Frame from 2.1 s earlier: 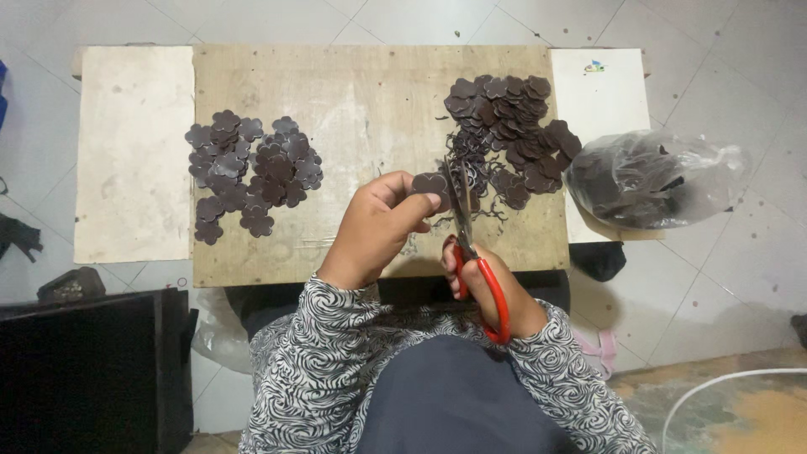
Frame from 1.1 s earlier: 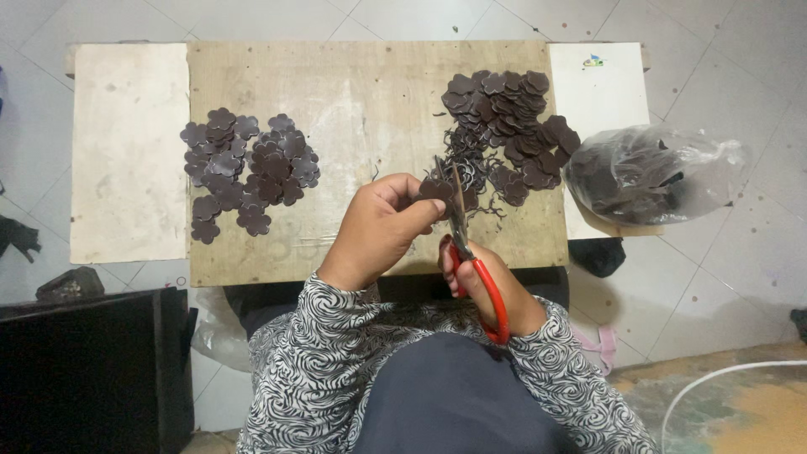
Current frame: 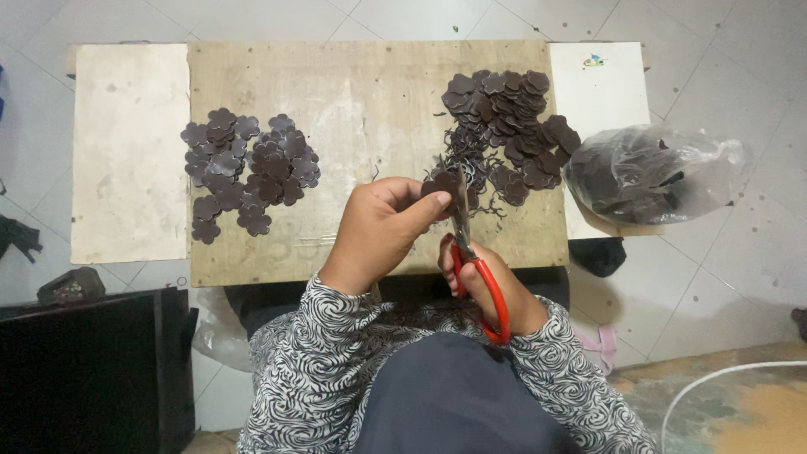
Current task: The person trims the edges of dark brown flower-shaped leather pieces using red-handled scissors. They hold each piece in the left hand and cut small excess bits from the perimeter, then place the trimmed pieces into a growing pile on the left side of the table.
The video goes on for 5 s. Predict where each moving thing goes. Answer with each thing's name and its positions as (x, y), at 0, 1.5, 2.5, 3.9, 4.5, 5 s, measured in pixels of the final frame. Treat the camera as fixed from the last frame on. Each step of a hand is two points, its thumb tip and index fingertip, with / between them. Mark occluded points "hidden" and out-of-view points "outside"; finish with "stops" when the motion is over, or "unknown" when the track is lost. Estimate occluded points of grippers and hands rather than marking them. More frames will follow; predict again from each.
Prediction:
dark brown leather flower piece: (440, 190) (438, 195) (443, 203) (453, 207) stops
left hand: (442, 198)/(442, 210) (442, 203)/(442, 206) (446, 207)/(448, 208) (453, 211)/(451, 214) stops

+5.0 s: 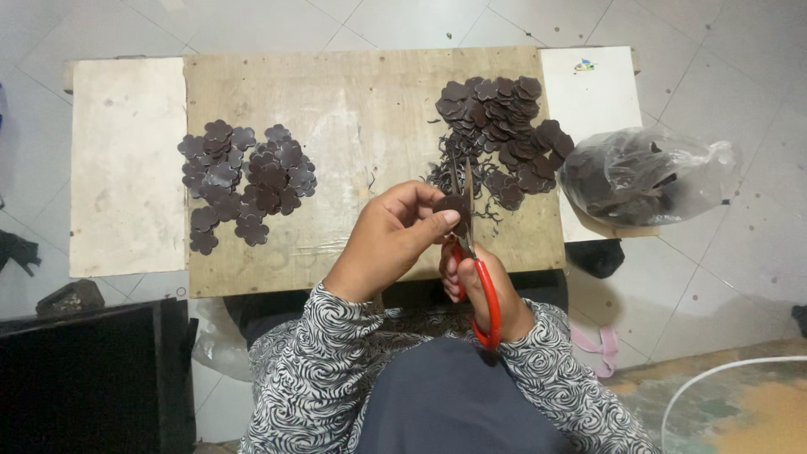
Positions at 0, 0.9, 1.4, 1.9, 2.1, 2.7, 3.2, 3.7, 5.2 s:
dark brown leather flower piece: (451, 213) (444, 216) (438, 217) (432, 222) (431, 223) (425, 223) (423, 214) (424, 214) (428, 206)
left hand: (450, 215)/(451, 212) (437, 208)/(439, 212) (431, 208)/(434, 209) (428, 212)/(429, 215) (428, 214)/(428, 216) (423, 212)/(423, 216) (421, 206)/(423, 210) (424, 207)/(425, 209) (433, 208)/(431, 202)
right hand: (469, 259)/(450, 271) (462, 267)/(442, 272) (460, 265)/(451, 279) (462, 273)/(450, 282) (458, 271)/(450, 283) (456, 269)/(453, 285) (456, 274)/(446, 285) (457, 269)/(450, 284) (458, 272)/(433, 271)

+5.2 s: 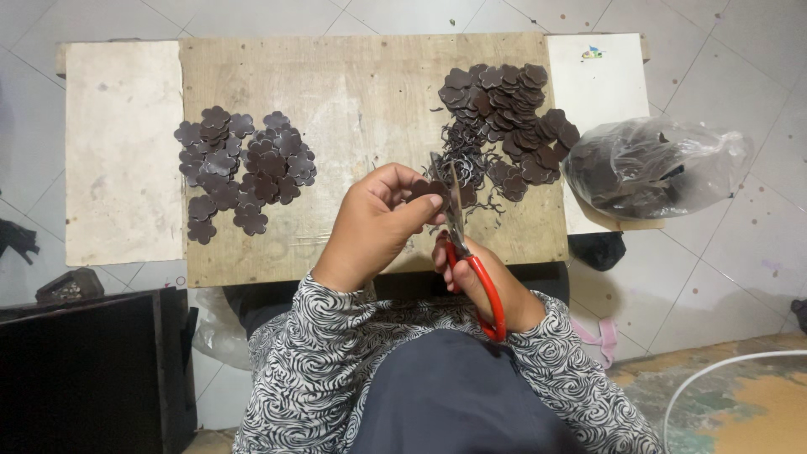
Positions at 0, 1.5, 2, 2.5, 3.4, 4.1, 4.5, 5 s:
left hand: (435, 199)/(432, 193) (432, 200)/(424, 175) (432, 201)/(421, 177) (429, 200)/(413, 170) (431, 204)/(413, 174) (428, 203)/(408, 177) (432, 207)/(412, 183) (431, 204)/(410, 186)
right hand: (460, 264)/(434, 263) (460, 266)/(448, 271) stops

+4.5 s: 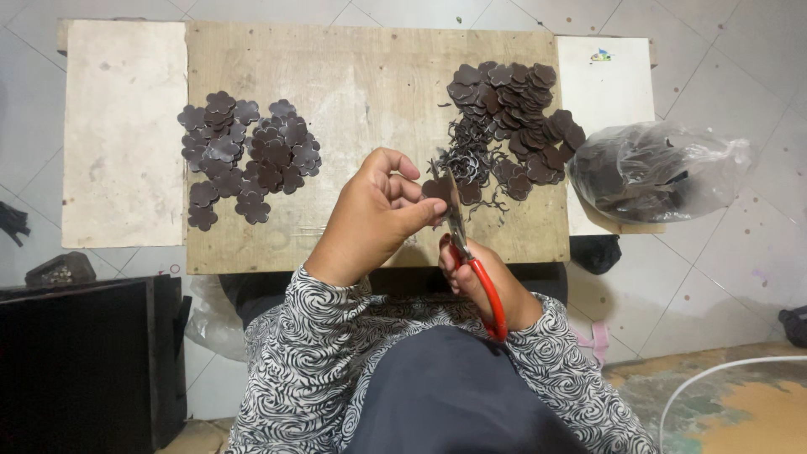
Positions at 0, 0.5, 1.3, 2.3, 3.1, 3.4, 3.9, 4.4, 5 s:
dark brown leather flower piece: (438, 194) (438, 192) (444, 204) (450, 210) (457, 210) (456, 214) (464, 208) (456, 210) (456, 206)
left hand: (438, 202)/(418, 177) (437, 199)/(416, 180) (452, 214)/(446, 208) (456, 215)/(451, 218) (455, 210)/(450, 215) (452, 206)/(453, 207) (458, 203)/(460, 202) (453, 199)/(455, 201) (450, 198)/(453, 196)
right hand: (462, 269)/(449, 272) (463, 264)/(451, 271) (475, 267)/(449, 270) (481, 273)/(439, 269) (467, 256)/(451, 264) (473, 268)/(445, 265) (470, 255)/(451, 260) (473, 260)/(450, 266) (468, 255)/(453, 267)

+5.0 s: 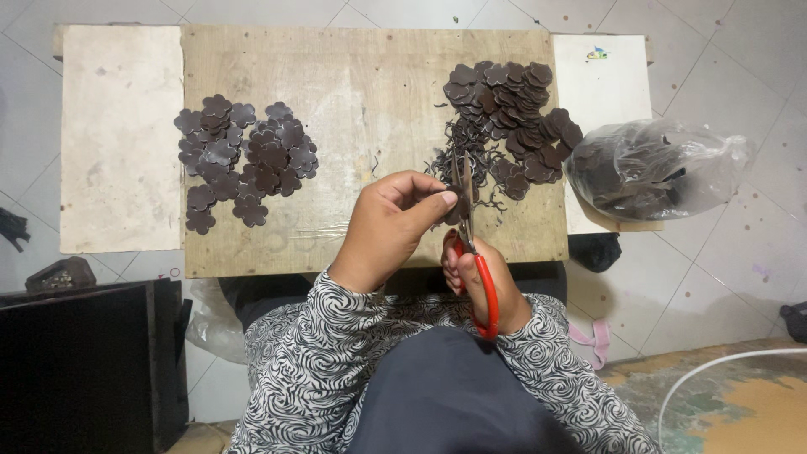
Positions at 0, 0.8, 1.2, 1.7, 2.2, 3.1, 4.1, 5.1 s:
red-handled scissors: (468, 246) (464, 243) (480, 225) (510, 216) (537, 217) (529, 214) (580, 165) (498, 236)
dark brown leather flower piece: (454, 207) (435, 199) (383, 167) (333, 168) (285, 168) stops
dark brown leather flower piece: hidden (465, 193) (465, 193) (465, 193) (465, 193) (455, 187) (509, 166) (493, 168)
left hand: (448, 199)/(450, 196) (434, 193)/(436, 194) (385, 170)/(383, 150) (386, 219)/(334, 168) (456, 225)/(402, 160) (447, 180)/(447, 170) (476, 150)/(484, 139) (470, 171)/(467, 157)
right hand: (466, 255)/(452, 267) (458, 250)/(453, 269) (469, 231)/(462, 247) (503, 218)/(493, 237) (530, 213)/(517, 233) (512, 207)/(504, 230) (515, 168)/(525, 172) (472, 257)/(461, 240)

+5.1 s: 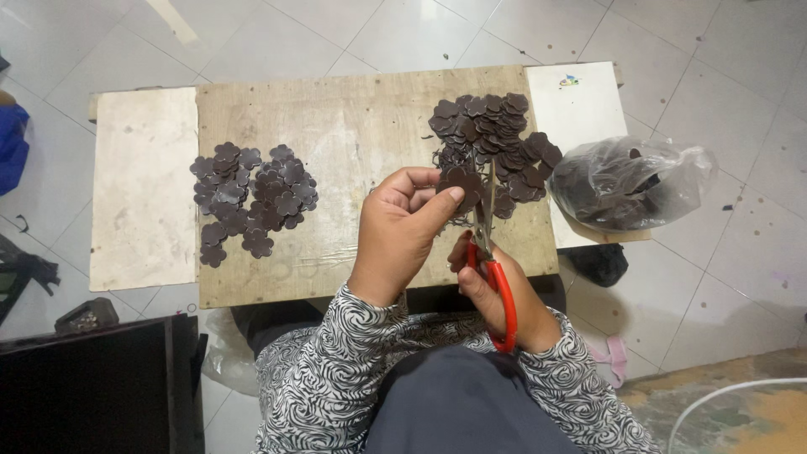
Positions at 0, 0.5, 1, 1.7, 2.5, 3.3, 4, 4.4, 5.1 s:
dark brown leather flower piece: (460, 189) (465, 187) (468, 189) (457, 190) (450, 189) (454, 199) (462, 202) (458, 199) (459, 209)
left hand: (452, 194)/(450, 181) (460, 194)/(454, 181) (461, 196)/(457, 183) (450, 197)/(443, 182) (441, 196)/(422, 163) (450, 203)/(433, 169) (456, 212)/(439, 173) (457, 207)/(439, 165) (461, 213)/(456, 207)
right hand: (461, 273)/(453, 259) (466, 271)/(455, 256) (487, 265)/(456, 266) (482, 268)/(469, 275) (475, 269)/(470, 282) (479, 276)/(464, 279) (483, 275)/(456, 272) (485, 273)/(463, 274) (492, 279)/(460, 277)

